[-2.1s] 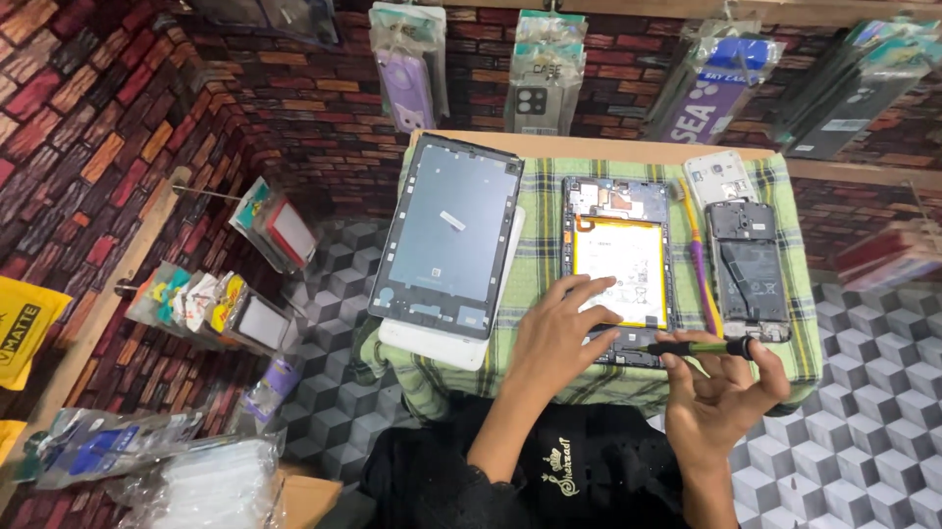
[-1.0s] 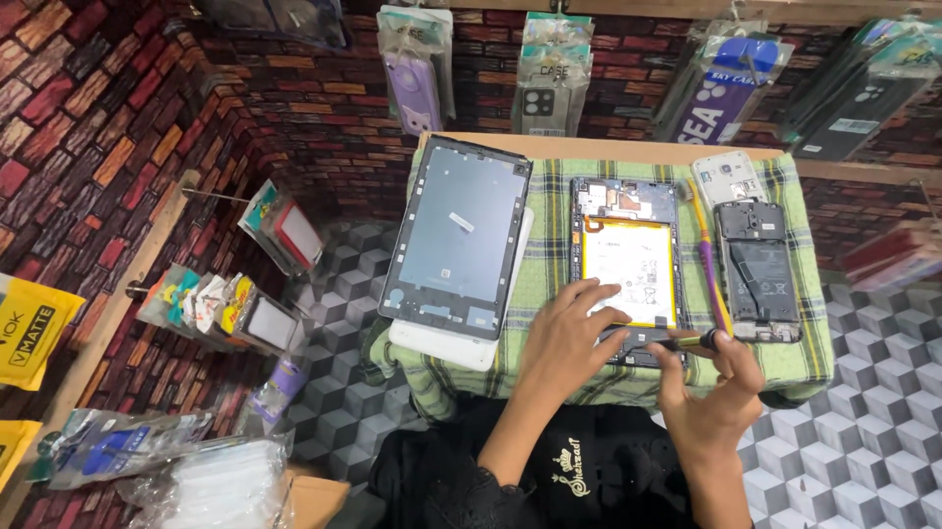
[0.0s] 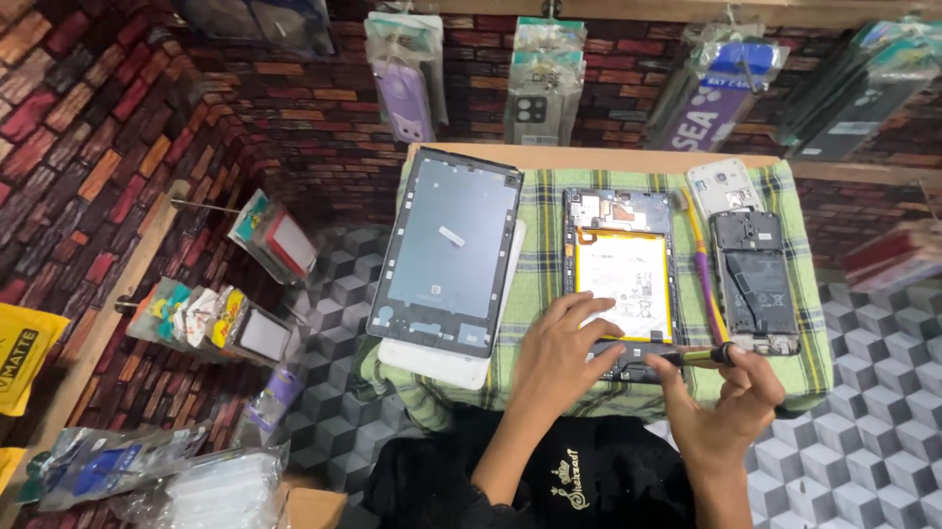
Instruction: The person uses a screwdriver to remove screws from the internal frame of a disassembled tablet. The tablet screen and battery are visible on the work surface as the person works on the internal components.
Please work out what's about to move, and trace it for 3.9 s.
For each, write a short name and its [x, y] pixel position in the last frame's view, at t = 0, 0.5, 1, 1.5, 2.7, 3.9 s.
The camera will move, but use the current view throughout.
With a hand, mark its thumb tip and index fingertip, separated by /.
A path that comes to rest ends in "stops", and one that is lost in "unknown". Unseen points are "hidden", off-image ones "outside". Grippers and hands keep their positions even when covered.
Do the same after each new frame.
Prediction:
black and green precision screwdriver: [687, 357] [687, 344] [670, 349] [673, 346] [718, 366] [705, 364]
left hand: [621, 349]/[614, 335] [617, 344]/[620, 328] [483, 318]/[481, 303] [480, 308]/[476, 307] [614, 336]/[607, 322] [622, 339]/[619, 323]
right hand: [660, 356]/[744, 346] [667, 364]/[730, 340] [653, 356]/[709, 339] [649, 357]/[712, 332] [690, 354]/[787, 385] [678, 355]/[764, 375]

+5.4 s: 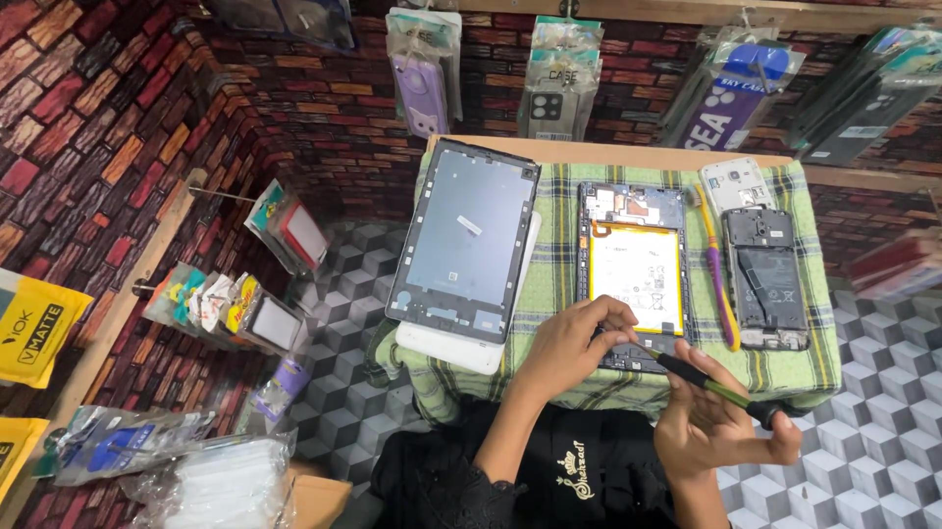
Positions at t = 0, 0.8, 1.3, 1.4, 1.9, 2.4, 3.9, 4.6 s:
black and green precision screwdriver: [704, 382] [702, 376] [703, 379] [700, 383] [693, 374] [688, 362] [687, 364] [679, 355]
left hand: [628, 334]/[628, 322] [627, 331]/[630, 321] [617, 314]/[624, 298] [616, 316]/[622, 295] [617, 316]/[623, 294] [621, 316]/[625, 294] [507, 306]/[509, 293] [566, 321]/[564, 313]
right hand: [681, 367]/[756, 400] [680, 364]/[762, 395] [678, 376]/[754, 386] [676, 383]/[752, 386] [672, 379]/[741, 373] [675, 371]/[731, 353] [665, 363]/[737, 362] [666, 360]/[719, 348]

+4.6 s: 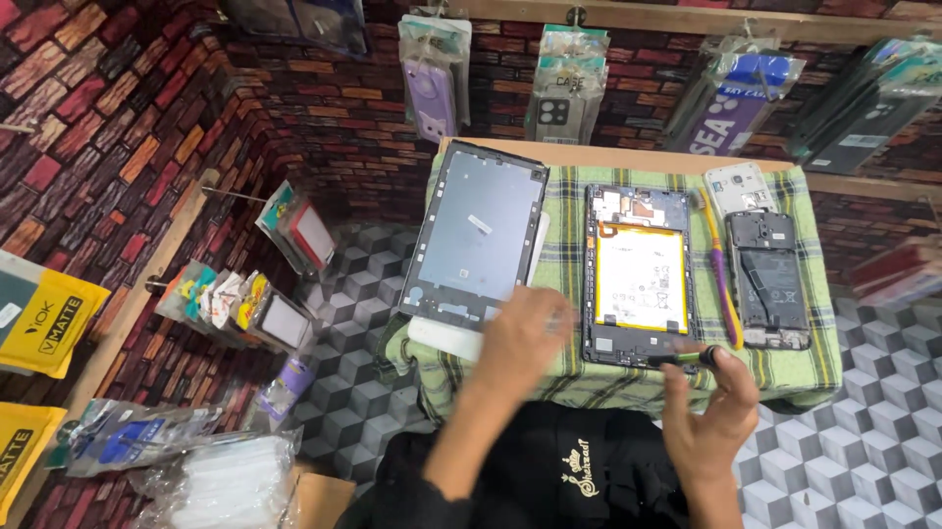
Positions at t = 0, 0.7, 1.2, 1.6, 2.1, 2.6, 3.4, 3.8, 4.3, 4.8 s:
black and green precision screwdriver: [681, 359] [687, 358] [683, 366] [688, 361] [686, 366] [689, 359] [690, 362] [687, 371] [682, 385] [685, 383]
left hand: [570, 323]/[567, 315] [622, 329]/[614, 315] [622, 330]/[615, 316] [622, 327]/[615, 314] [621, 329]/[618, 310] [626, 333]/[620, 308] [621, 334]/[618, 309] [618, 341]/[616, 316] [617, 352]/[618, 326] [614, 358]/[620, 331]
right hand: [668, 364]/[721, 352] [678, 370]/[727, 354] [655, 366]/[726, 364] [671, 371]/[732, 356] [663, 365]/[733, 364] [668, 370]/[733, 354] [661, 374]/[731, 358] [658, 374]/[729, 364] [650, 376]/[734, 388] [653, 385]/[736, 384]

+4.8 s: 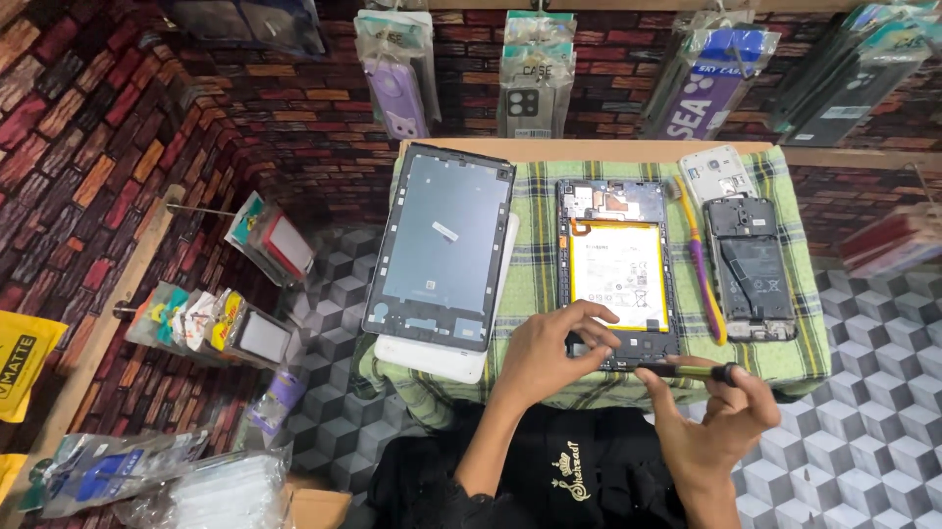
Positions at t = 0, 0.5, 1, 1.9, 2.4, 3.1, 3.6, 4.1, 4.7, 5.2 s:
black and green precision screwdriver: [679, 370] [694, 376] [693, 375] [721, 370] [762, 355] [763, 357] [772, 361] [762, 356] stops
left hand: [607, 348]/[610, 321] [612, 359]/[617, 332] [615, 358]/[620, 331] [614, 341]/[617, 318] [609, 345]/[618, 324] [610, 358]/[642, 346] [627, 380]/[661, 342] [629, 374]/[665, 339] stops
right hand: [647, 373]/[729, 369] [660, 367]/[758, 382] [662, 368]/[754, 382] [693, 367]/[775, 377] [735, 351]/[816, 365] [736, 352]/[820, 367] [744, 357]/[835, 369] [731, 356]/[823, 362] [737, 352]/[820, 358] [739, 354]/[822, 359]

